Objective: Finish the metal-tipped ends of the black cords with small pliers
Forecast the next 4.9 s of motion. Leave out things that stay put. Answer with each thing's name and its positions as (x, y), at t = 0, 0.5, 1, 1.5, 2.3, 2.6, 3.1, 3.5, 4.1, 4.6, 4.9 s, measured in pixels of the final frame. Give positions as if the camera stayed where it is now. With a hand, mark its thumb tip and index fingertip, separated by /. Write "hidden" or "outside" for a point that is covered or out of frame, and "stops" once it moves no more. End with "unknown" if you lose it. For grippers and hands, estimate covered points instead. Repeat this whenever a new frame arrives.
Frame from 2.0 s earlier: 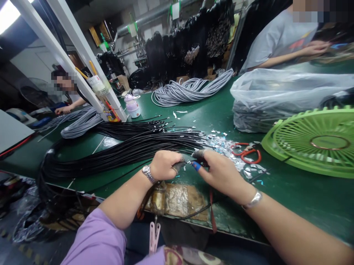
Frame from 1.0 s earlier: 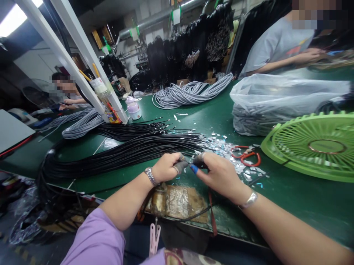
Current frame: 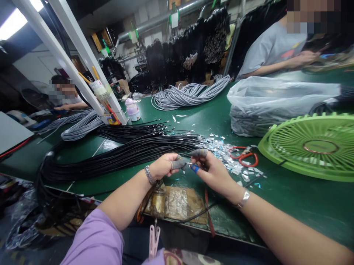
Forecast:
left hand: (190, 162)/(182, 167) (188, 168)/(182, 169) (186, 170)/(180, 173) (187, 166)/(180, 170) (189, 164)/(184, 166) (184, 170)/(183, 173) (189, 167)/(184, 168) (187, 164)/(183, 167) (178, 167)/(180, 168) stops
right hand: (193, 165)/(190, 156) (190, 159)/(192, 162) (190, 168)/(191, 163) (196, 170)/(191, 166) (190, 158)/(194, 165) (193, 165)/(195, 168) (188, 161)/(192, 164) (188, 160)/(193, 164) (189, 161)/(194, 165) (190, 162)/(195, 165) (192, 163)/(194, 164)

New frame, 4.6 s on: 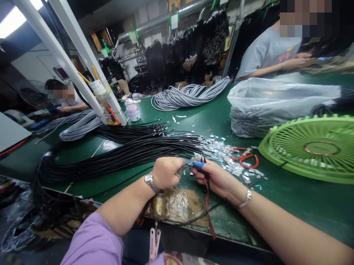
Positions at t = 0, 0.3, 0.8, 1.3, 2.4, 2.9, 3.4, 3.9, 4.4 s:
left hand: (178, 169)/(180, 170) (180, 168)/(182, 168) (181, 169)/(182, 169) (181, 170)/(184, 169) (184, 169)/(182, 171) (186, 165)/(183, 169) (190, 165)/(184, 168) (193, 171)/(184, 178) (184, 167)/(182, 170)
right hand: (191, 163)/(195, 167) (193, 164)/(194, 165) (190, 164)/(194, 168) (189, 163)/(193, 167) (192, 159)/(189, 162) (192, 160)/(188, 158) (188, 163)/(190, 159) (189, 165)/(191, 162) (192, 164)/(193, 155)

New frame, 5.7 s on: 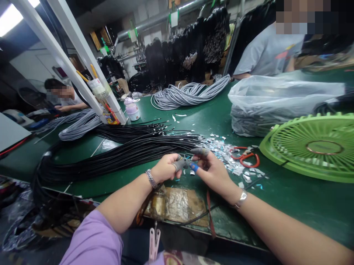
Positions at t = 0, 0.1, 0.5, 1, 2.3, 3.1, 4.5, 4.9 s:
small pliers with red strap: (204, 168) (203, 168) (202, 169) (206, 171) (202, 179) (202, 179) (205, 175) (204, 174)
left hand: (188, 163)/(183, 167) (188, 162)/(183, 167) (185, 167)/(184, 170) (187, 165)/(183, 166) (176, 168)/(179, 163) (174, 169)/(177, 165) (179, 167)/(181, 166) (177, 168)/(180, 168)
right hand: (191, 164)/(190, 152) (193, 166)/(189, 154) (193, 167)/(188, 159) (193, 159)/(191, 158) (190, 166)/(182, 168) (189, 167)/(187, 174) (190, 158)/(193, 165) (192, 161)/(194, 166)

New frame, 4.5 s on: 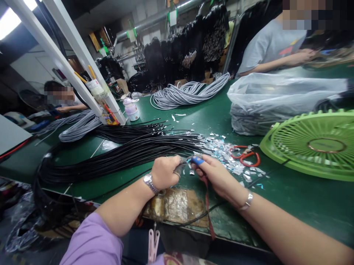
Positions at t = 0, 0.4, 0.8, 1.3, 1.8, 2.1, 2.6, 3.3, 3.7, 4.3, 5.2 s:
left hand: (178, 167)/(180, 166) (176, 169)/(180, 168) (180, 166)/(181, 165) (174, 168)/(178, 165) (175, 169)/(178, 167) (175, 169)/(178, 168) (181, 165)/(182, 162) (188, 160)/(180, 164) (190, 164)/(184, 166) (185, 166)/(184, 168) (184, 166)/(182, 168)
right hand: (189, 158)/(192, 165) (190, 161)/(193, 166) (187, 164)/(188, 162) (191, 165)/(192, 174) (188, 166)/(192, 175) (189, 166)/(190, 174) (190, 165)/(189, 173) (191, 166)/(191, 174) (191, 158)/(193, 166) (188, 163)/(190, 160) (190, 160)/(190, 160)

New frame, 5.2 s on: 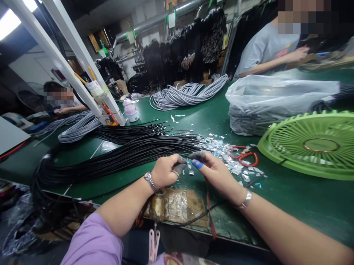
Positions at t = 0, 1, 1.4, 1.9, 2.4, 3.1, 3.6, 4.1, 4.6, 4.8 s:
black cord with metal tip: (184, 160) (184, 162) (184, 163) (184, 162) (183, 168) (184, 162) (184, 162) (184, 162) (184, 164) (184, 161)
right hand: (190, 160)/(189, 160) (186, 161)/(192, 167) (185, 166)/(195, 171) (190, 162)/(192, 168) (192, 171)/(197, 175) (191, 165)/(195, 171) (193, 161)/(200, 168) (193, 163)/(197, 170) (186, 166)/(192, 170) (190, 161)/(195, 164)

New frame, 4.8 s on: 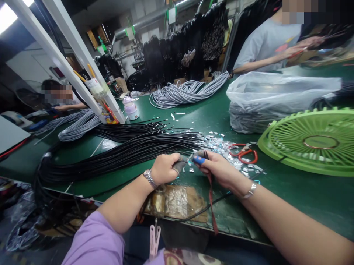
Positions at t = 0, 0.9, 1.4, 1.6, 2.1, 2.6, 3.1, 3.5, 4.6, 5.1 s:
black cord with metal tip: (184, 159) (186, 162) (184, 160) (185, 161) (185, 161) (185, 162) (185, 168) (186, 165) stops
small pliers with red strap: (207, 169) (206, 168) (210, 171) (208, 172) (206, 172) (206, 174) (205, 180) (210, 175) (203, 169) (203, 169)
left hand: (183, 164)/(181, 167) (184, 168)/(181, 172) (184, 164)/(180, 167) (186, 166)/(183, 169) (184, 166)/(181, 169) (184, 168)/(184, 169) (187, 177)/(181, 177) (188, 170)/(181, 172) (190, 164)/(184, 167) (189, 164)/(182, 167)
right hand: (190, 158)/(195, 162) (192, 163)/(199, 169) (191, 159)/(196, 165) (189, 163)/(196, 168) (189, 160)/(195, 169) (191, 165)/(192, 172) (189, 174)/(195, 179) (194, 166)/(203, 170) (184, 168)/(190, 166) (185, 166)/(189, 166)

